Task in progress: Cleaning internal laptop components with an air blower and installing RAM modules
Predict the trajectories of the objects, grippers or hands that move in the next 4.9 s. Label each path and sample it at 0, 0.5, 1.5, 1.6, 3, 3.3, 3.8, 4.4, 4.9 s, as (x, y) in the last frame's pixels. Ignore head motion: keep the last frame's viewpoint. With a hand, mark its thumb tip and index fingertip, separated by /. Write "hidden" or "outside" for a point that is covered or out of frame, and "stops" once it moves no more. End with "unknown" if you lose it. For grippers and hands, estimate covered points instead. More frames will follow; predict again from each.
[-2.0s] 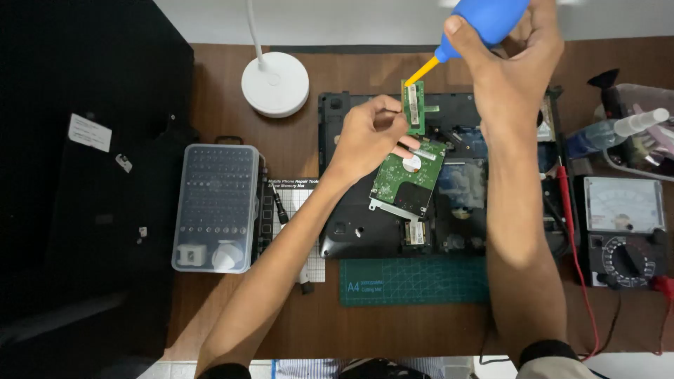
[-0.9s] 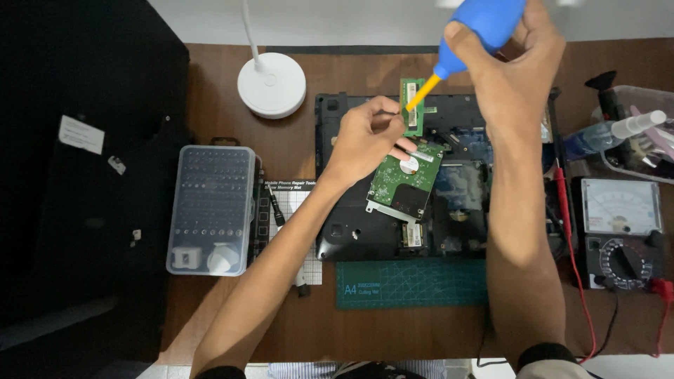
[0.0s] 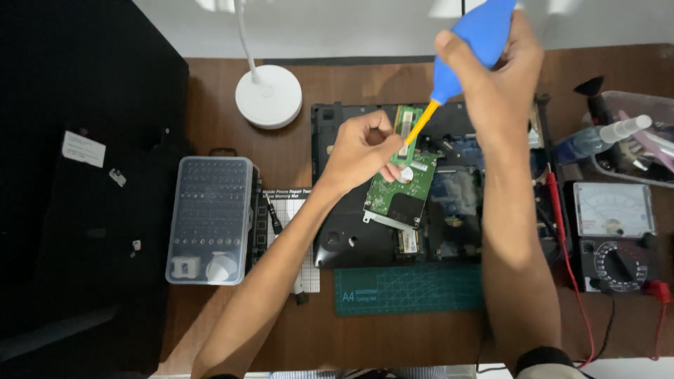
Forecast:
blue air blower with yellow nozzle: (474, 44) (504, 26) (472, 33) (472, 33) (454, 56) (466, 71) (461, 86) (475, 74) (486, 77)
green RAM module: (406, 134) (402, 121) (402, 127) (402, 127) (404, 139) (411, 134) (413, 140) stops
left hand: (401, 140)/(389, 151) (400, 136)/(401, 106) (399, 141)/(401, 101) (400, 140)/(402, 100) (404, 144)/(402, 116) (407, 153)/(409, 108) (420, 179)/(417, 110) (427, 181)/(417, 119) (428, 181)/(414, 125)
right hand: (444, 39)/(474, 51) (475, 17)/outside (445, 29)/outside (445, 30)/outside (423, 68)/(461, 15) (432, 77)/(485, 32) (429, 95)/(478, 51) (443, 73)/(499, 40) (456, 72)/(512, 45)

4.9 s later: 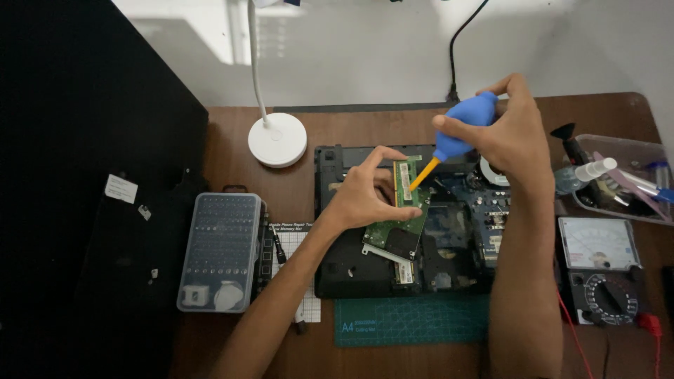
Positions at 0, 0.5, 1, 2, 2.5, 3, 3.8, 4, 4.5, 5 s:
blue air blower with yellow nozzle: (464, 125) (458, 122) (467, 112) (477, 101) (470, 95) (476, 97) (469, 96) stops
green RAM module: (406, 182) (407, 184) (405, 180) (400, 169) (401, 173) (401, 171) stops
left hand: (418, 214)/(405, 165) (419, 215)/(408, 165) (418, 208)/(406, 157) (417, 193)/(394, 141) (411, 202)/(402, 144) (412, 200)/(404, 143) (413, 196)/(400, 140) stops
right hand: (437, 122)/(485, 99) (434, 119)/(477, 95) (442, 113)/(486, 78) (449, 96)/(498, 70) (447, 95)/(485, 62) (453, 90)/(490, 63) (446, 97)/(482, 63) (445, 97)/(487, 70) (450, 92)/(486, 65) (444, 94)/(484, 67)

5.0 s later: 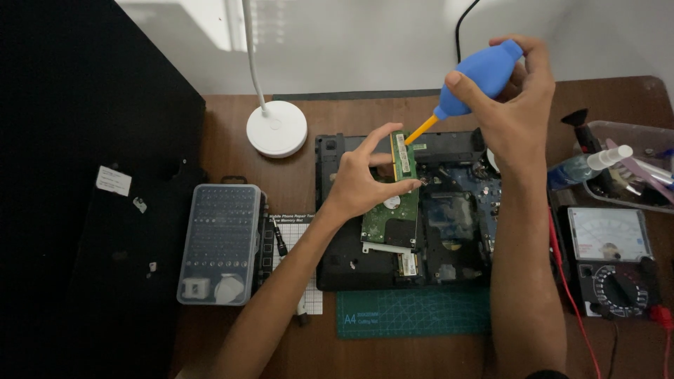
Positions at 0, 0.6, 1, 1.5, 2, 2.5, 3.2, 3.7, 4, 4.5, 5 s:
blue air blower with yellow nozzle: (478, 79) (470, 93) (471, 93) (464, 101) (462, 108) (458, 112) (437, 124) (427, 141) (424, 141) (436, 129) (434, 130)
green RAM module: (403, 156) (405, 158) (406, 158) (407, 158) (412, 183) (407, 201) stops
left hand: (419, 185)/(402, 126) (420, 187)/(405, 128) (420, 189)/(405, 129) (421, 188)/(407, 130) (420, 214)/(419, 158) (408, 233)/(413, 185) (405, 158)/(394, 115) (418, 168)/(405, 120) (414, 168)/(404, 123) (417, 189)/(419, 149) (408, 190)/(416, 161)
right hand: (451, 77)/(494, 47) (445, 87)/(485, 64) (448, 85)/(486, 67) (436, 96)/(465, 72) (439, 96)/(451, 77) (441, 94)/(446, 73) (422, 118)/(446, 89) (413, 131)/(429, 108) (409, 140)/(425, 106) (421, 127)/(445, 91) (418, 130)/(443, 93)

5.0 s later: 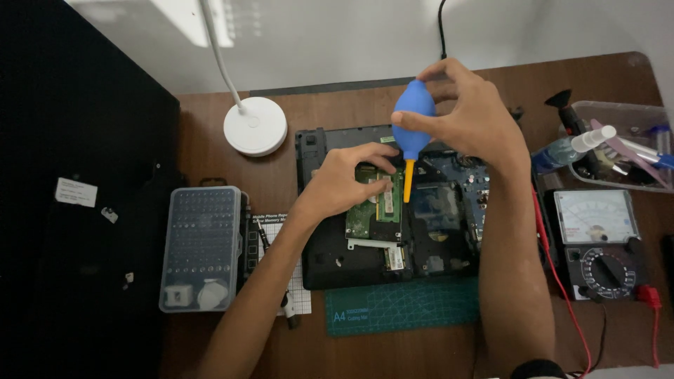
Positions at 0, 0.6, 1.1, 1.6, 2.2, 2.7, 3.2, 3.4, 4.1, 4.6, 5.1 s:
blue air blower with yellow nozzle: (413, 120) (416, 116) (412, 127) (397, 119) (395, 119) (420, 96) (503, 87) (532, 87) outside outside outside
left hand: (391, 183)/(397, 153) (385, 161)/(393, 146) (373, 138)/(381, 114) (398, 149)/(372, 105) (399, 151)/(371, 105) (424, 126)/(386, 85) (507, 120)/(477, 79) (534, 119)/(503, 79) outside (645, 123)/(648, 139) (656, 137)/outside
right hand: (395, 121)/(420, 81) (398, 126)/(421, 83) (396, 135)/(413, 85) (392, 130)/(412, 98) (393, 132)/(414, 97) (424, 109)/(441, 58) (507, 101)/(536, 58) (534, 98)/(569, 55) outside outside outside

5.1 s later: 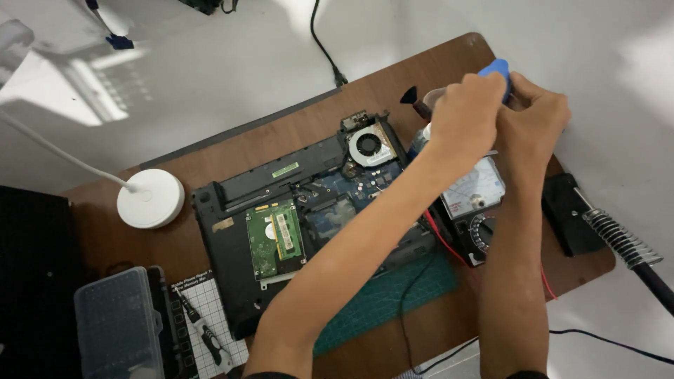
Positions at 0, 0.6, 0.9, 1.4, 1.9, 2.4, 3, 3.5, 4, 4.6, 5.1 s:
blue air blower with yellow nozzle: (494, 76) (477, 92) (476, 93) (479, 95) (478, 104) stops
green RAM module: (286, 234) (286, 234) (286, 234) (286, 234) (286, 234) (286, 234) (283, 228) (295, 208) (287, 205) (289, 187) (285, 190)
laptop hard drive with green circuit board: (275, 241) (275, 241) (275, 241) (275, 241) (275, 241) (275, 241) (275, 241) (278, 240) (279, 230) (273, 229) (267, 230)
left hand: (480, 112)/(489, 104) (471, 141)/(480, 109) (471, 141)/(485, 117) (480, 141)/(493, 125) (456, 144)/(449, 99) (301, 230)/(282, 188) (303, 253)/(243, 226) (310, 256)/(235, 225) (302, 250)/(237, 204) (286, 256)/(241, 199) (273, 260)/(247, 200)
right hand: (491, 93)/(512, 117) (490, 109)/(494, 95) (487, 107)/(495, 95) (491, 107)/(503, 98) (439, 114)/(456, 112) (284, 193)/(280, 183) (279, 212)/(276, 201) (276, 213)/(277, 187) (266, 188)/(270, 180) (281, 177)/(278, 162) (277, 179)/(270, 167)

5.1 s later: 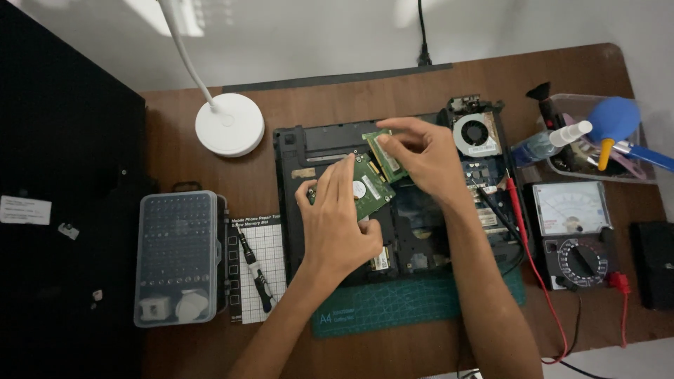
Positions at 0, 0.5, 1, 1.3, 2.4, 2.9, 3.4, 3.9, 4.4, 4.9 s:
green RAM module: (385, 155) (386, 156) (384, 161) (383, 162) (398, 142) (397, 144) (404, 139) (394, 145) (382, 146) (394, 145)
left hand: (360, 223)/(353, 153) (366, 222)/(354, 157) (366, 220)/(352, 158) (365, 220)/(351, 159) (359, 186)/(352, 176) (360, 191)/(348, 164) (371, 202)/(381, 208) (390, 236)/(370, 164) (366, 223)/(332, 138) (362, 221)/(342, 158)
right hand: (383, 140)/(379, 126) (383, 141)/(381, 126) (375, 139)/(373, 127) (374, 141)/(374, 129) (397, 119)/(400, 109) (395, 119)/(397, 107) (404, 114)/(404, 102) (393, 121)/(398, 109) (390, 124)/(400, 118) (408, 120)/(412, 110)

